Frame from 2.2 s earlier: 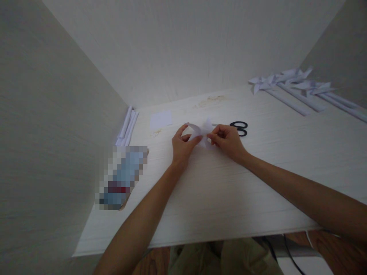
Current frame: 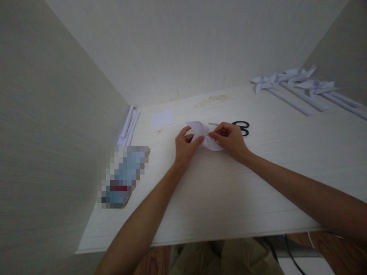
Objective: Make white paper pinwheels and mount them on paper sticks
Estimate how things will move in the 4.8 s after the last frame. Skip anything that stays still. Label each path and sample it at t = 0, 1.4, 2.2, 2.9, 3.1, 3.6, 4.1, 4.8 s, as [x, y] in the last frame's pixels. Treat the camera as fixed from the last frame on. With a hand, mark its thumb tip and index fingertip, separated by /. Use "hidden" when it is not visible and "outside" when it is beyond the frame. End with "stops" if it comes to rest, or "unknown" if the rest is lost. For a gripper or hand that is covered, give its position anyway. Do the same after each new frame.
thin toothpick pin with white end: [209, 134] [210, 134] [208, 135] [209, 135] [209, 134] [209, 133] [212, 132] [219, 125]
left hand: [205, 137]/[197, 127] [205, 137]/[197, 127] [204, 137]/[194, 126] [204, 137]/[195, 127] [204, 137]/[196, 128] [202, 136]/[195, 128] [199, 135]/[192, 138] [201, 135]/[195, 136]
right hand: [209, 135]/[215, 136] [209, 135]/[213, 137] [209, 136]/[214, 139] [209, 135]/[211, 137] [210, 135]/[211, 136] [212, 132]/[213, 134] [212, 134]/[214, 133] [215, 129]/[219, 125]

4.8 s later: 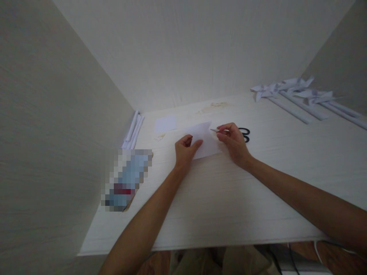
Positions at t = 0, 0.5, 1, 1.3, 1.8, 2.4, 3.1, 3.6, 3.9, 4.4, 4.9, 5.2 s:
white paper pinwheel head: [205, 141] [210, 143] [214, 133] [213, 133] [213, 135] [213, 135] [211, 131] [211, 134] [211, 136] [210, 139] stops
left hand: [204, 141]/[197, 141] [208, 141]/[205, 141] [201, 139]/[204, 135] [212, 146]/[211, 142] [214, 144]/[212, 142] [208, 139]/[205, 138] [208, 145]/[195, 122] [208, 149]/[189, 122] [208, 148]/[205, 140] [206, 144]/[203, 145] stops
right hand: [218, 135]/[221, 131] [211, 146]/[218, 125] [217, 134]/[221, 126] [215, 137]/[217, 128] [215, 138]/[214, 130] [216, 137]/[217, 131] [214, 137]/[213, 133] [214, 138]/[213, 132] [214, 139]/[213, 133] [213, 142]/[211, 135] stops

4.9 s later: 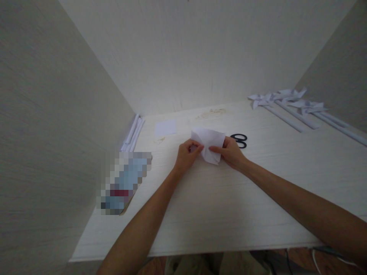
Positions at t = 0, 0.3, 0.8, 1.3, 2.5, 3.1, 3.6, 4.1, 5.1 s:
white paper pinwheel head: [208, 145] [209, 145] [210, 146] [212, 146] [211, 146] [213, 139] [213, 139] stops
left hand: [203, 146]/[201, 149] [204, 147]/[202, 149] [199, 143]/[194, 135] [200, 147]/[206, 144] [203, 150]/[206, 146] [197, 143]/[198, 145] [212, 150]/[209, 143] [209, 150]/[209, 145] [209, 151]/[209, 146]
right hand: [210, 149]/[208, 143] [209, 148]/[208, 142] [209, 147]/[209, 143] [209, 147]/[209, 142] [210, 147]/[209, 143] [214, 140]/[214, 135] [213, 141]/[212, 137] [212, 143]/[211, 138] [212, 143]/[211, 141]

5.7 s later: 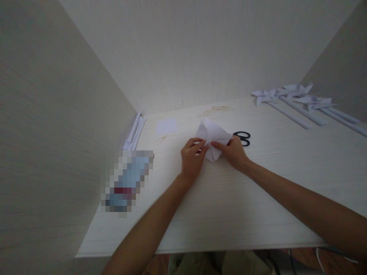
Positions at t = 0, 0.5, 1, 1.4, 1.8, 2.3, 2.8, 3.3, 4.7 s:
white paper pinwheel head: [212, 138] [212, 139] [212, 139] [211, 143] [214, 147] [213, 145] [213, 146] [212, 145] [210, 144]
left hand: [209, 146]/[209, 143] [212, 148]/[211, 144] [213, 149]/[211, 145] [200, 141]/[196, 130] [201, 144]/[204, 143] [202, 148]/[207, 144] [206, 151]/[208, 148] [204, 150]/[209, 148] [206, 145]/[195, 132]

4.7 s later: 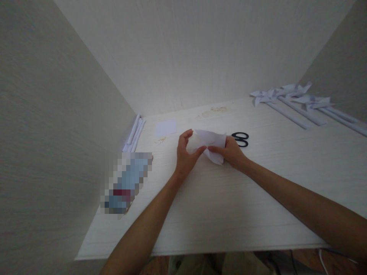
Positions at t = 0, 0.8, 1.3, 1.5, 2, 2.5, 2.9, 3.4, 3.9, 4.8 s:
thin toothpick pin with white end: hidden hidden hidden hidden hidden hidden hidden hidden [220, 149] [213, 143]
left hand: [204, 146]/[194, 133] [209, 143]/[212, 146] [205, 146]/[203, 138] [206, 146]/[197, 131] [208, 144]/[195, 134] [207, 145]/[198, 136] [205, 146]/[204, 145] [206, 149]/[206, 151] [201, 146]/[201, 148] [199, 145]/[198, 144]
right hand: [209, 148]/[208, 145] [208, 149]/[207, 150] [208, 148]/[208, 146] [208, 149]/[208, 145] [207, 150]/[208, 148] [208, 149]/[209, 147] [210, 147]/[210, 144] [209, 147]/[208, 145] [216, 136]/[212, 141] [212, 146]/[214, 145]

